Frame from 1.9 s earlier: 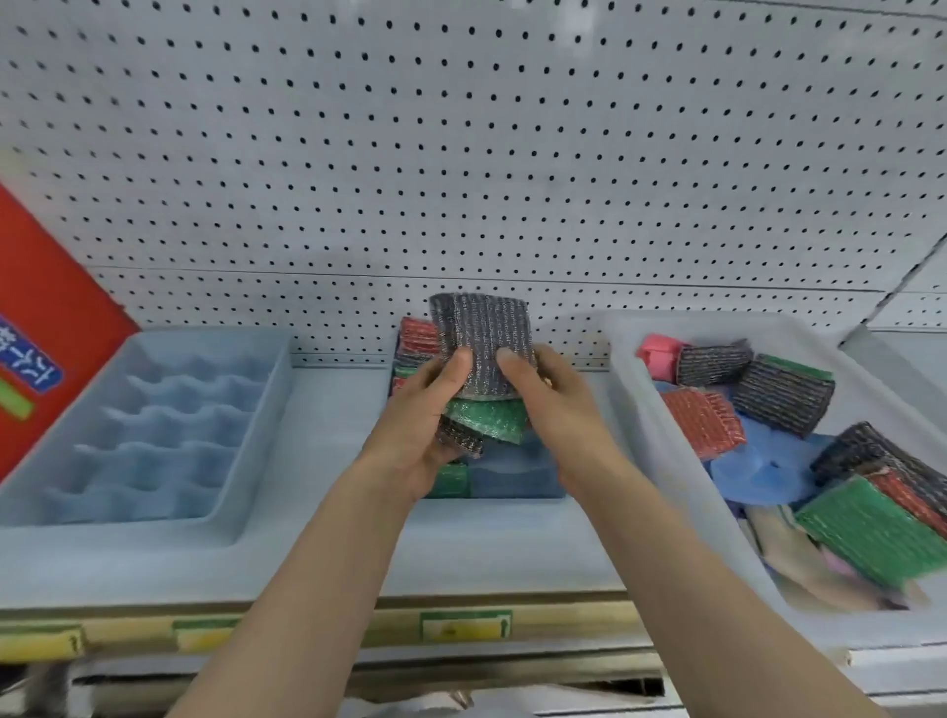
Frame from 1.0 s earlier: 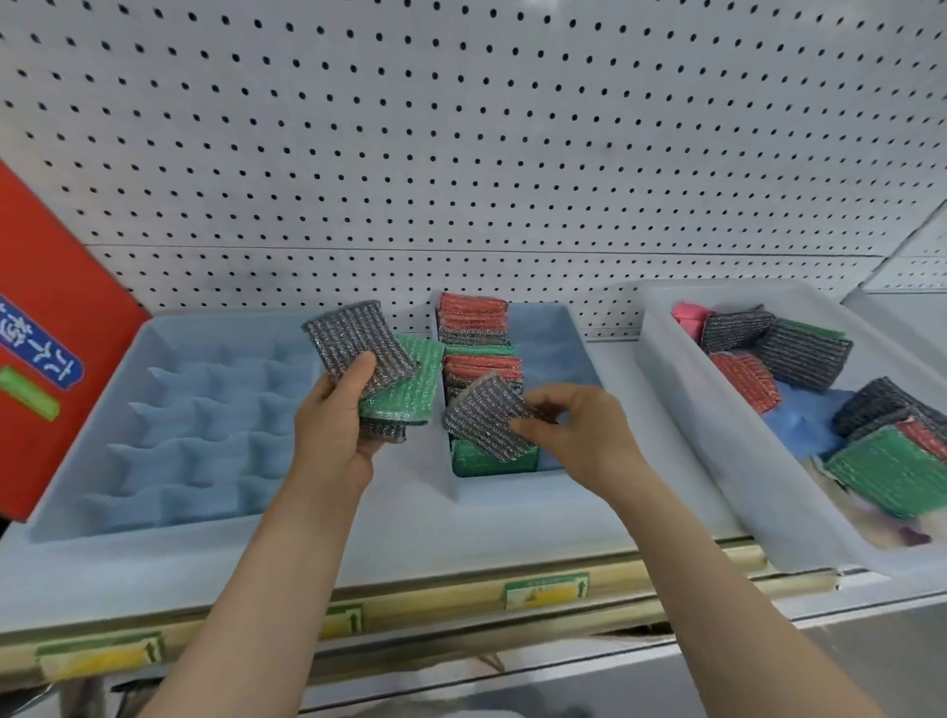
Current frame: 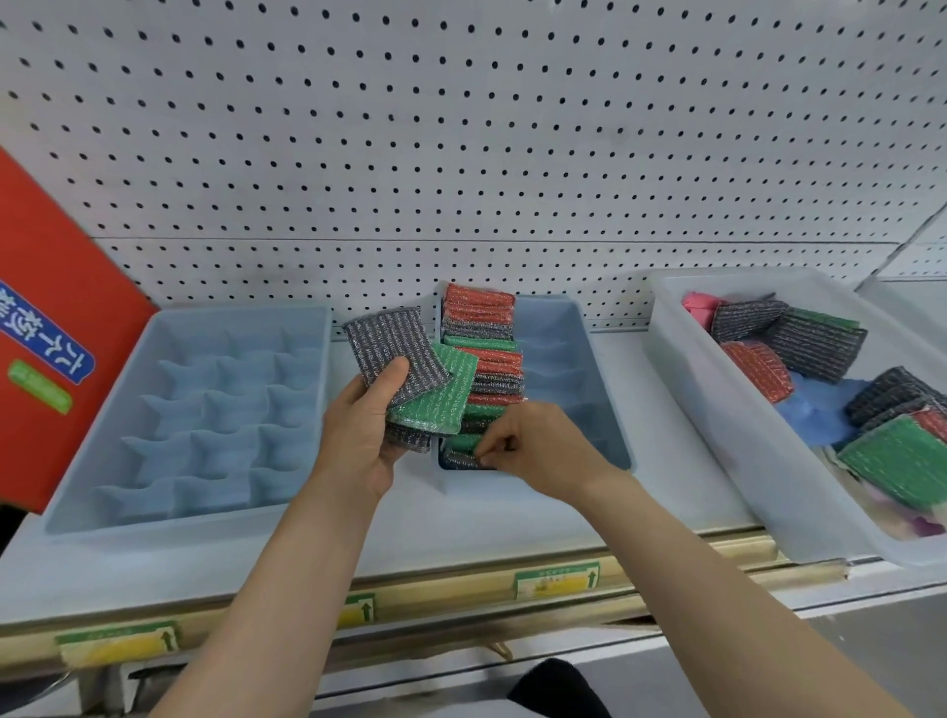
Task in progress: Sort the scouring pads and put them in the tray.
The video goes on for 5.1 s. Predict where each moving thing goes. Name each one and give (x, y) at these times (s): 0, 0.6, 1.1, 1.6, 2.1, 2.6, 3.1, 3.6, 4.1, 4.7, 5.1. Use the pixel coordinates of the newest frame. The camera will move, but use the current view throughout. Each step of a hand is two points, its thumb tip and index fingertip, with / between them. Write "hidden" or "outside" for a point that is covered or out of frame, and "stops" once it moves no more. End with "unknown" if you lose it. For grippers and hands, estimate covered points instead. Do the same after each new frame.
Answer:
gray scouring pad: (463, 459) (506, 486) stops
gray scouring pad: (395, 351) (498, 319) (531, 318) (516, 332) (509, 323) (503, 314) stops
green scouring pad: (441, 391) (505, 381) (477, 344) (480, 347) (538, 318) (529, 311) (514, 338) hidden hidden (496, 323) (496, 323)
gray scouring pad: hidden hidden hidden hidden (497, 333) (482, 337) (478, 338) (539, 315) (520, 324) (503, 330) (504, 333)
gray scouring pad: hidden hidden hidden hidden hidden hidden hidden (498, 331) (478, 343) (472, 346) (490, 345)
left hand: (412, 362)/(412, 360) (511, 355)/(494, 328) (490, 339)/(463, 323) (493, 339)/(465, 328) (541, 315)/(505, 294) (492, 334)/(464, 314) (491, 335)/(465, 314) (490, 324)/(482, 314) (473, 343)/(449, 336) (466, 347)/(445, 340) (483, 342)/(463, 323)
right hand: (483, 456)/(474, 454) (516, 324)/(515, 330) (556, 304)/(553, 293) (525, 298)/(527, 294) (549, 308)/(538, 283) (544, 299)/(543, 284) (535, 341)/(527, 324) (540, 303)/(550, 294) (543, 329)/(538, 308) (530, 330)/(519, 316) (505, 292)/(501, 281)

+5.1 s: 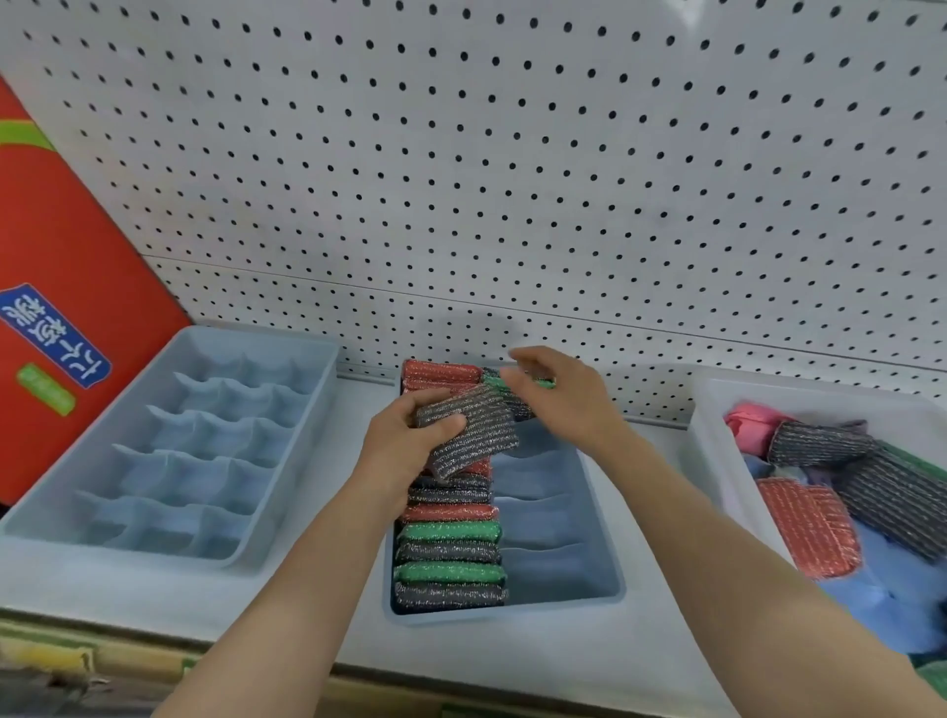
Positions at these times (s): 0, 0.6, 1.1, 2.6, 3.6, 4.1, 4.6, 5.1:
gray scouring pad: (469, 429) (530, 397) (511, 435) (531, 441) (531, 441) (531, 441) (531, 441) hidden
red scouring pad: (809, 526) (809, 526) (809, 526) (809, 526) (787, 526) (765, 424) (593, 402) (508, 443)
red scouring pad: hidden hidden hidden hidden hidden hidden (424, 434) (379, 434)
gray scouring pad: (821, 444) (821, 444) (821, 444) (867, 419) (745, 405) (659, 401) (413, 344) (390, 360)
green scouring pad: (914, 463) (914, 463) (914, 463) (876, 414) (745, 421) hidden hidden hidden
left hand: (466, 422)/(453, 395) (478, 387)/(476, 362) (480, 404)/(481, 372) (915, 423)/(863, 420) (796, 409)/(741, 413) (717, 403)/(646, 421) (460, 399)/(440, 390) (432, 407)/(408, 407)
right hand: (502, 371)/(507, 355) (552, 404)/(553, 384) (539, 439)/(537, 425) (939, 390)/(879, 412) (771, 539)/(793, 503) (764, 407)/(755, 402) (599, 391)/(616, 377) (549, 452)/(535, 433)

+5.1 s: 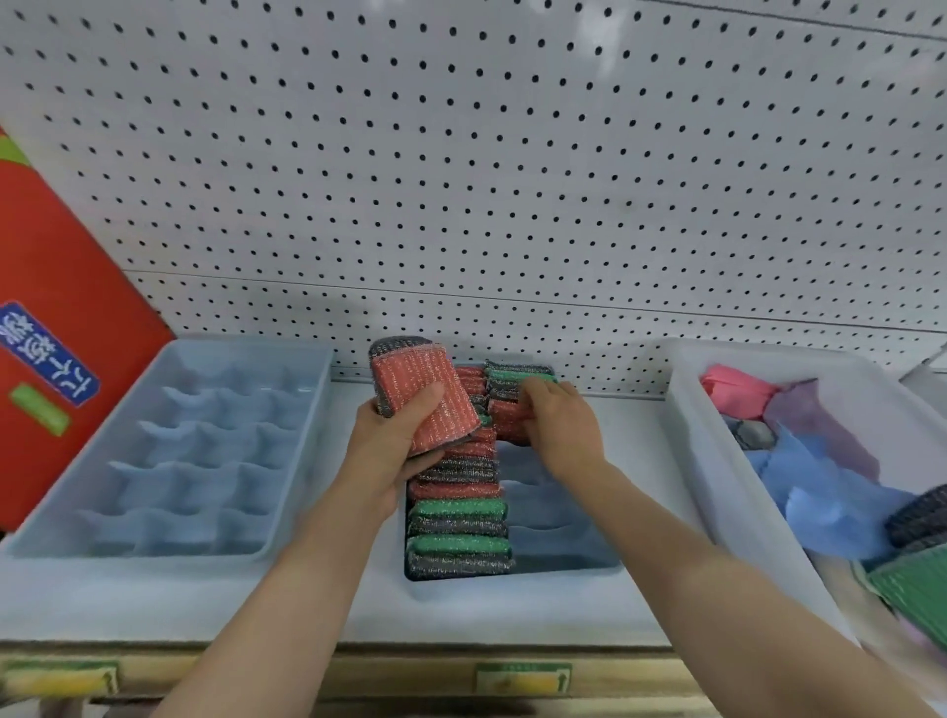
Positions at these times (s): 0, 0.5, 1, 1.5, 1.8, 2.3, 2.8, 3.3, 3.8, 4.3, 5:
red scouring pad: (509, 419) hidden hidden hidden hidden (512, 394) stops
red scouring pad: (425, 395) (503, 400) (522, 404) (507, 403) stops
gray scouring pad: (397, 349) (503, 343) (451, 382) (464, 386) (549, 384) (597, 343) (538, 427) (586, 436) stops
gray scouring pad: hidden hidden (490, 407) (499, 409) (497, 403) (495, 393) (448, 394) (509, 395) (586, 389) (564, 446) (529, 434)
left hand: (442, 388)/(413, 395) (503, 369)/(489, 393) (439, 382)/(433, 394) (448, 390)/(447, 403) (536, 423)/(490, 382) (484, 411)/(457, 394) (445, 406)/(425, 402) (511, 416)/(461, 381) (450, 399)/(439, 398) (436, 410)/(429, 409) (447, 408)/(440, 407)
right hand: (544, 427)/(529, 411) (516, 389)/(514, 395) (534, 396)/(537, 383) (505, 409)/(506, 406) (498, 378)/(498, 377) (574, 343)/(566, 344) (526, 426)/(514, 397) (514, 372)/(516, 385) (568, 383)/(580, 370) (536, 438)/(540, 415) (519, 444)/(524, 414)

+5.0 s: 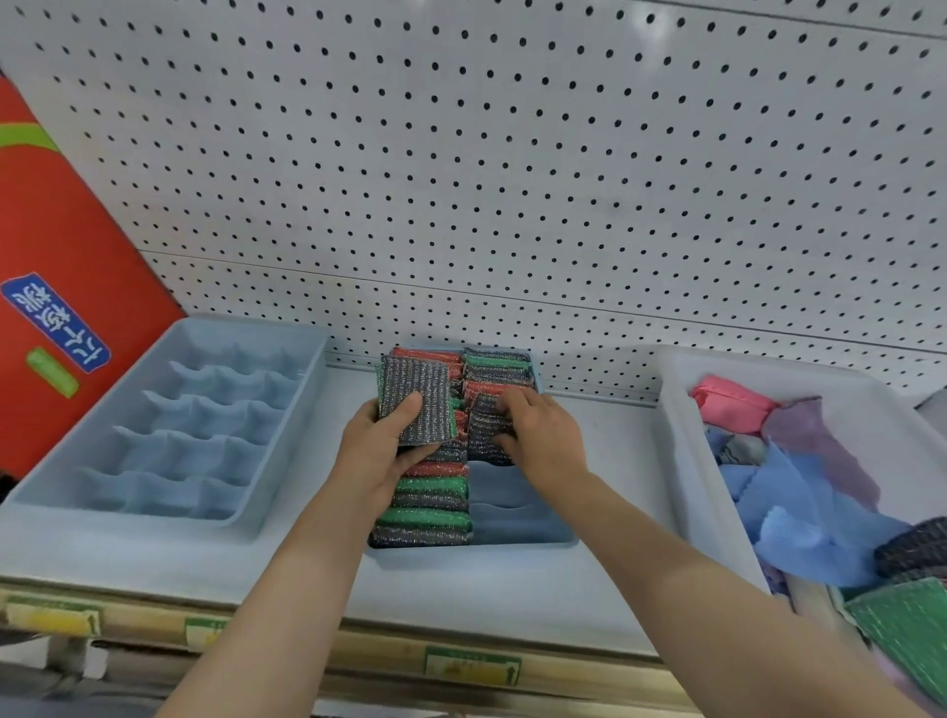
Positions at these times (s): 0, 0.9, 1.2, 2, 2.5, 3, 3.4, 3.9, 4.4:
gray scouring pad: (417, 400) (517, 402) (490, 440) (489, 433) stops
green scouring pad: hidden (408, 382) (413, 391) (497, 420) (493, 467) (485, 467) (491, 461) stops
green scouring pad: (904, 631) (904, 631) (904, 631) (904, 631) (904, 631) (904, 631) (940, 647) outside outside
gray scouring pad: (939, 551) (939, 551) (939, 551) (939, 551) (939, 551) (939, 551) (939, 551) (907, 554) hidden
red scouring pad: outside outside outside outside outside outside outside (940, 580) (886, 538)
left hand: (420, 398)/(416, 398) (399, 380)/(398, 375) (411, 399)/(407, 387) (486, 399)/(471, 366) (446, 427)/(433, 391) (446, 428)/(432, 391) (647, 427)/(623, 385) (935, 541)/(885, 510) (938, 469)/(888, 460)
right hand: (496, 440)/(503, 411) (530, 399)/(542, 386) (505, 438)/(502, 418) (497, 408)/(502, 380) (516, 468)/(506, 441) (493, 463)/(492, 435) (747, 464)/(757, 421) (935, 651)/outside outside/(919, 456)

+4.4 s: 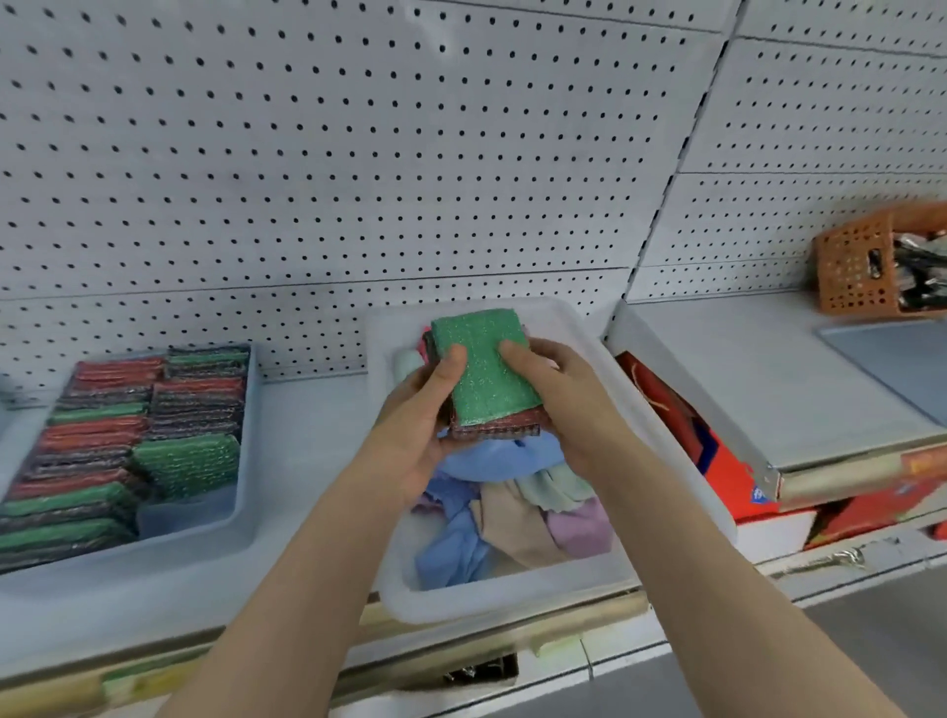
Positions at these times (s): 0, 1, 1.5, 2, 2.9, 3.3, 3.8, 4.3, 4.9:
green scouring pad: (485, 366) (0, 385) outside outside (96, 399) (146, 454) (164, 487) (158, 468) (158, 468)
gray scouring pad: hidden hidden outside (46, 461) outside stops
red scouring pad: (496, 423) (112, 448) (56, 458) (53, 454) (85, 442) (57, 445) (60, 447) (163, 402) (196, 479)
gray scouring pad: hidden hidden hidden hidden hidden hidden hidden (125, 439) (56, 444)
left hand: (463, 352)/(478, 358) (62, 385)/(98, 372) outside/(57, 391) outside/(30, 400) (35, 413)/(85, 410) (11, 425)/(41, 423) (4, 426)/(35, 426) (34, 416)/(71, 403) outside
right hand: (498, 344)/(507, 349) (82, 355)/(89, 373) (86, 395)/(113, 396) (195, 454)/(198, 435) (116, 396)/(128, 403) (165, 449)/(179, 425) (189, 484)/(178, 468) (118, 398)/(124, 406) (180, 458)/(170, 454)

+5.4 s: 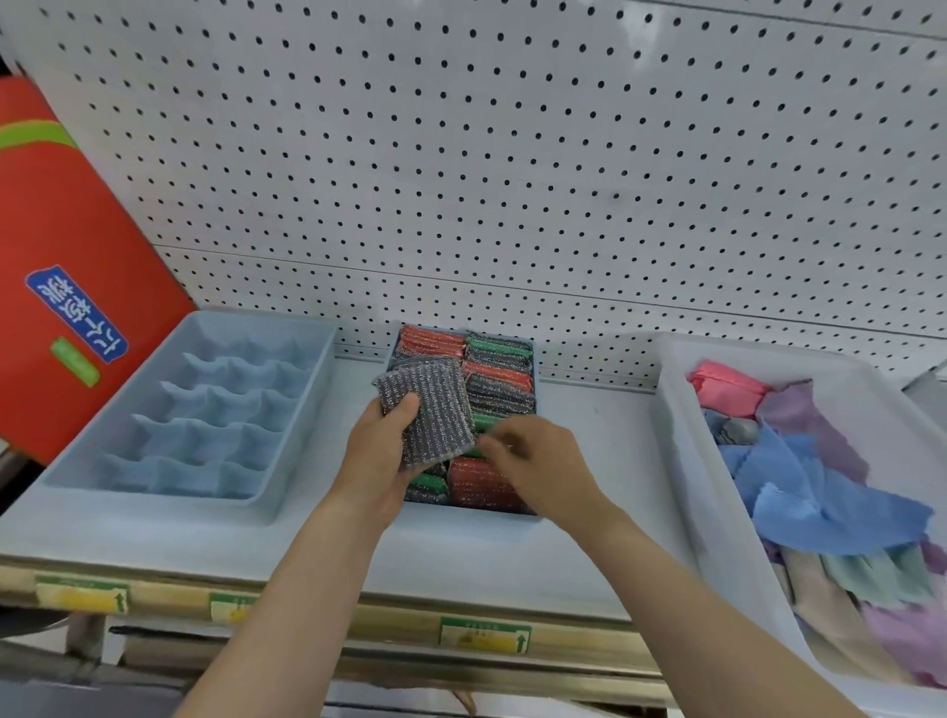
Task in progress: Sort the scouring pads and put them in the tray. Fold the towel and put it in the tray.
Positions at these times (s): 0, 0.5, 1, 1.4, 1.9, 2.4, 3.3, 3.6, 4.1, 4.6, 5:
gray scouring pad: (429, 412) (518, 403) (482, 480) (516, 493) (516, 493) (516, 493) (516, 493) (516, 493) (516, 493) hidden hidden
gray scouring pad: hidden (425, 394) (410, 406) (434, 405) (499, 476) (506, 497) (537, 509) (537, 509) (537, 509) hidden hidden
blue towel: (826, 496) (826, 496) (826, 496) (826, 496) (826, 496) (826, 496) (826, 496) (812, 509) (917, 441) outside outside
left hand: (414, 396)/(423, 381) (409, 396)/(417, 389) (395, 407)/(400, 405) (423, 406)/(425, 401) (434, 432)/(429, 407) (452, 435)/(443, 407) (508, 409)/(473, 380) (732, 434)/(703, 398) (945, 403)/(938, 341) (885, 206)/(887, 216) (922, 68)/(939, 66)
right hand: (476, 440)/(484, 450) (531, 412)/(529, 409) (494, 473)/(494, 450) (499, 398)/(498, 394) (518, 472)/(516, 452) (536, 483)/(510, 470) (595, 443)/(594, 426) (783, 503)/(776, 478) outside/(917, 366) outside outside

